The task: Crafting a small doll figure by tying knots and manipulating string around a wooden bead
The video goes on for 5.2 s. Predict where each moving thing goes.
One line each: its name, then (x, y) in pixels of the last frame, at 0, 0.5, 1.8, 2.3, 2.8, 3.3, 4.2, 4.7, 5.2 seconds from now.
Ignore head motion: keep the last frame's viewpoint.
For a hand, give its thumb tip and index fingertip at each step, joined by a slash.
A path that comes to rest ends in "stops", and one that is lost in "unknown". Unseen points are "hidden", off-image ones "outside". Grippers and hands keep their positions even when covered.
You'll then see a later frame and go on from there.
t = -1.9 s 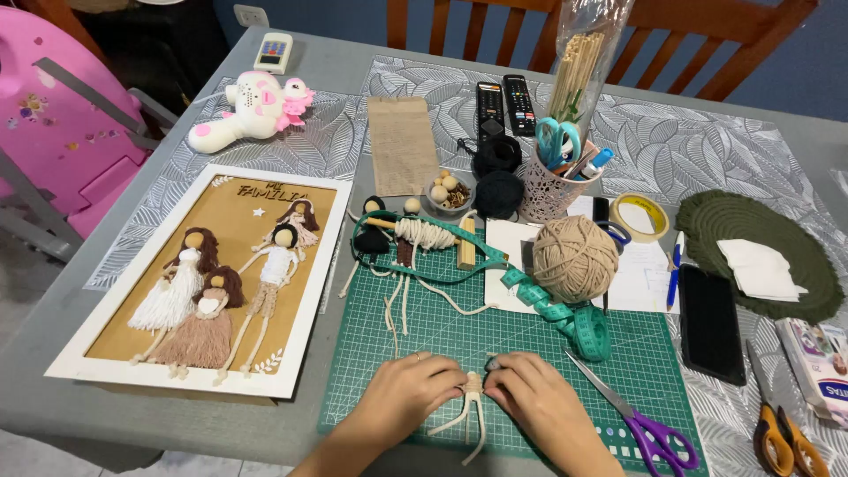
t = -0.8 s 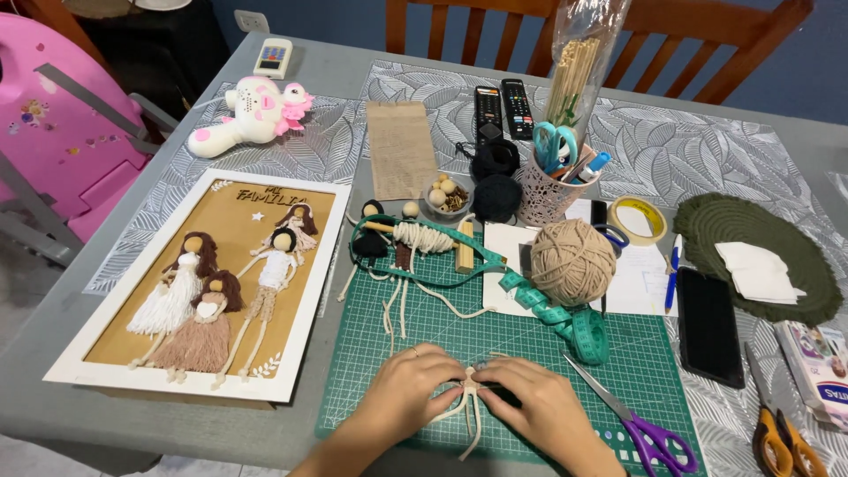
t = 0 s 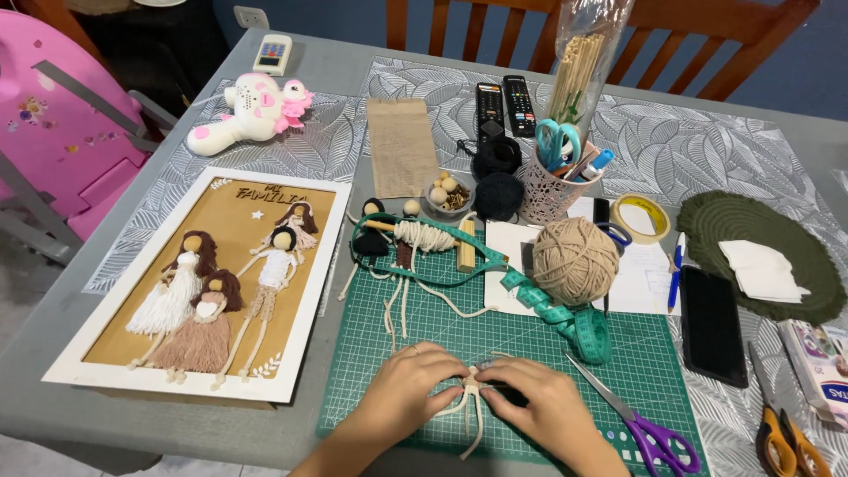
small knotted cord doll body with beige yarn: (472, 384) (472, 386) (474, 376) (471, 383) (476, 384) (478, 383) (470, 366) (474, 361) (477, 363)
left hand: (463, 391)/(469, 376) (464, 385)/(468, 376) (457, 367)/(457, 359) (479, 388)/(479, 386) (485, 392)/(477, 382) (484, 389)/(480, 388) (469, 365)/(470, 363) (474, 364)/(479, 368) (481, 371)/(482, 377)
right hand: (481, 393)/(478, 379) (477, 388)/(479, 382) (496, 379)/(493, 377) (484, 393)/(488, 379) (480, 397)/(489, 374) (486, 393)/(490, 375) (483, 398)/(487, 386) (488, 377)/(514, 363) (489, 375)/(522, 354)

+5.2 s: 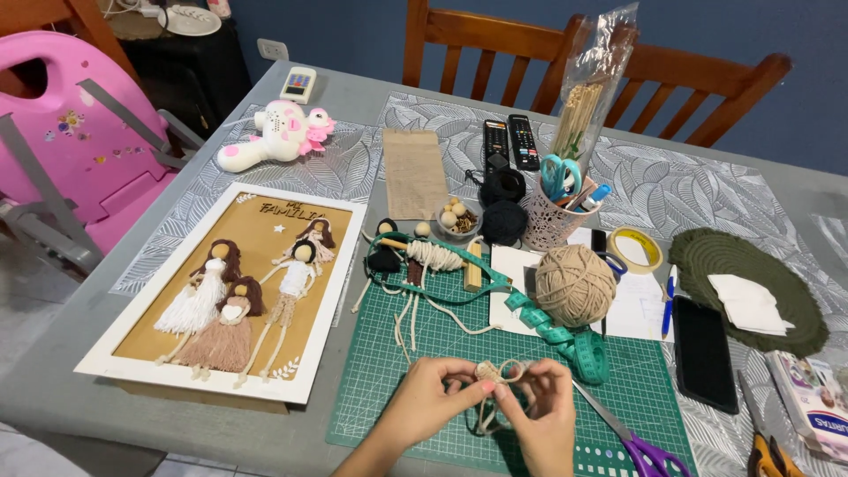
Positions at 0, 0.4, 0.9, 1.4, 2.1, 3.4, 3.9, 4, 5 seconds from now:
small knotted cord doll body with beige yarn: (488, 378) (493, 377) (502, 369) (501, 366) (500, 367) (492, 368) stops
left hand: (494, 384)/(493, 390) (498, 383)/(491, 369) (488, 376)/(472, 375) (488, 381)/(479, 387) (481, 373)/(478, 355) (497, 375)/(494, 361) (491, 370)/(490, 361) (490, 366)/(487, 359) (493, 367)/(491, 366)
right hand: (498, 390)/(530, 372) (498, 385)/(519, 361) (508, 375)/(532, 358) (507, 372)/(530, 359) (505, 372)/(524, 362) (495, 378)/(516, 370) (506, 381)/(517, 359) (508, 378)/(519, 360) (498, 375)/(494, 373)

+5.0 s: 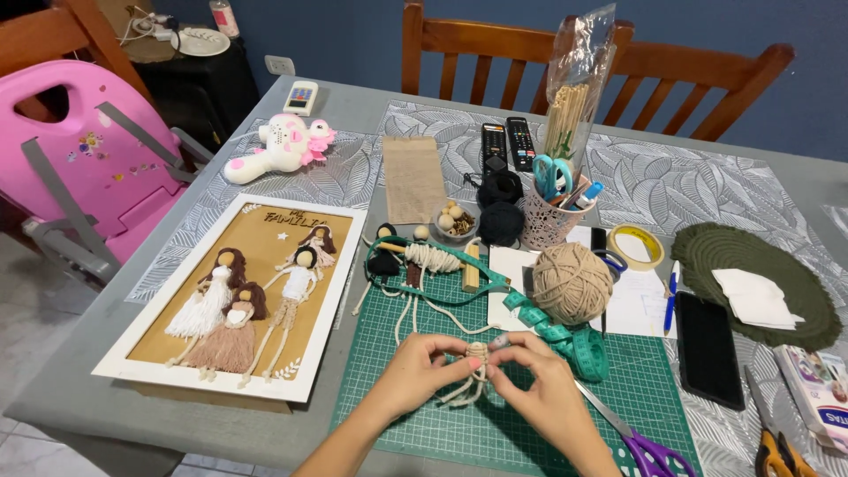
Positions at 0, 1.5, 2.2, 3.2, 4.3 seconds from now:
small knotted cord doll body with beige yarn: (477, 360) (480, 396) stops
left hand: (481, 362)/(481, 362) (485, 398)/(483, 403) (442, 392)/(444, 373) (419, 383)/(437, 371) (468, 394)/(464, 389)
right hand: (489, 370)/(485, 368) (485, 405)/(488, 399) (492, 414)/(491, 390) (503, 404)/(474, 387) (498, 407)/(496, 398)

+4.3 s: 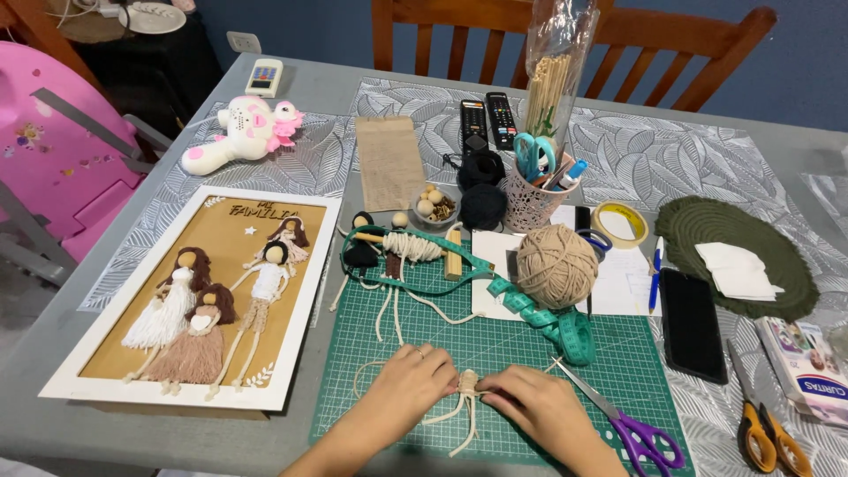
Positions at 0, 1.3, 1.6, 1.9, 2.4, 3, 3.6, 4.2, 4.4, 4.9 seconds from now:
left hand: (454, 386)/(449, 381) (461, 395)/(469, 382) (461, 393)/(468, 384) (455, 395)/(460, 379) (444, 378)/(442, 378) (470, 400)/(471, 383) (467, 394)/(471, 383) (455, 393)/(461, 374) (454, 392)/(461, 374) (454, 384)/(456, 381)
right hand: (484, 399)/(482, 389) (477, 398)/(470, 390) (475, 397)/(472, 387) (477, 397)/(470, 387) (474, 399)/(465, 391) (481, 394)/(478, 390) (488, 394)/(485, 389) (466, 393)/(463, 382) stops

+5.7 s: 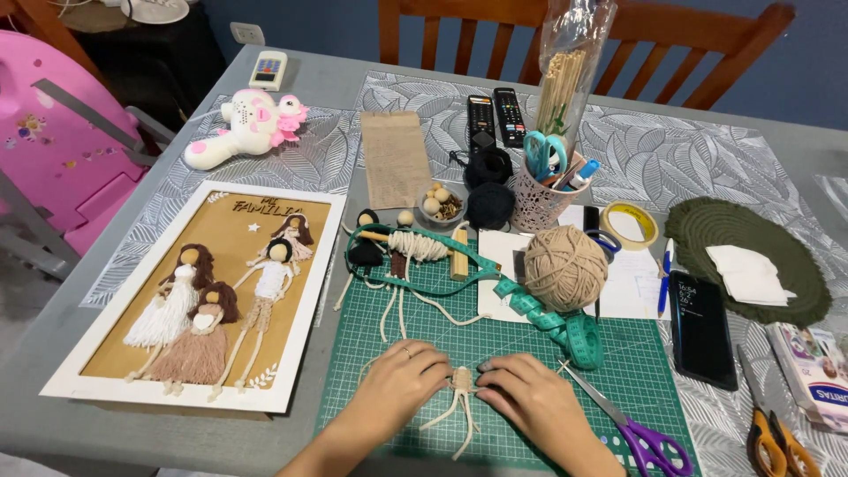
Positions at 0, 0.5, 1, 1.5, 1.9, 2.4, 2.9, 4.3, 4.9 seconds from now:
small knotted cord doll body with beige yarn: (461, 384) (464, 377) (464, 381) (469, 380) (468, 347) (458, 345) (457, 365) (452, 380) (460, 388)
left hand: (446, 383)/(449, 371) (437, 370)/(441, 372) (475, 391)/(476, 388) (478, 380)/(481, 396) (473, 346)/(487, 344) (461, 339)/(476, 351) (471, 363)/(478, 371) (468, 392)/(453, 400) (475, 402)/(460, 406)
right hand: (479, 397)/(482, 382) (473, 391)/(477, 383) (484, 389)/(483, 387) (481, 383)/(483, 370) (471, 395)/(472, 373) (464, 395)/(470, 390) (473, 392)/(469, 375) (487, 401)/(474, 409) (486, 404)/(482, 401)

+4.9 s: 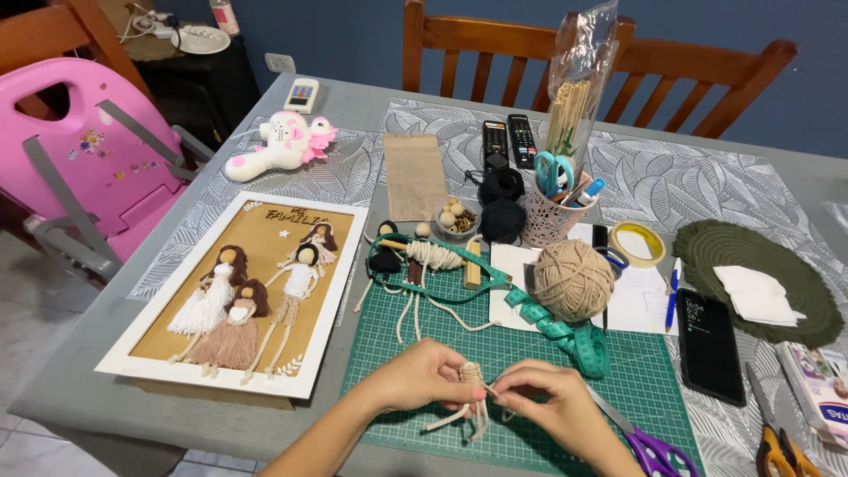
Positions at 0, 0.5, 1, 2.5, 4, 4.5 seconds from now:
small knotted cord doll body with beige yarn: (472, 383) (475, 384) (477, 383) (500, 367) stops
left hand: (485, 396)/(472, 401) (488, 399)/(480, 396) (487, 399)/(487, 357) (485, 378)/(480, 376) (492, 370)/(490, 374) (424, 340)/(427, 355)
right hand: (496, 399)/(492, 397) (492, 388)/(489, 376) (482, 388)/(487, 377) (496, 369)/(488, 368) (498, 370)/(500, 376) (500, 369)/(497, 375)

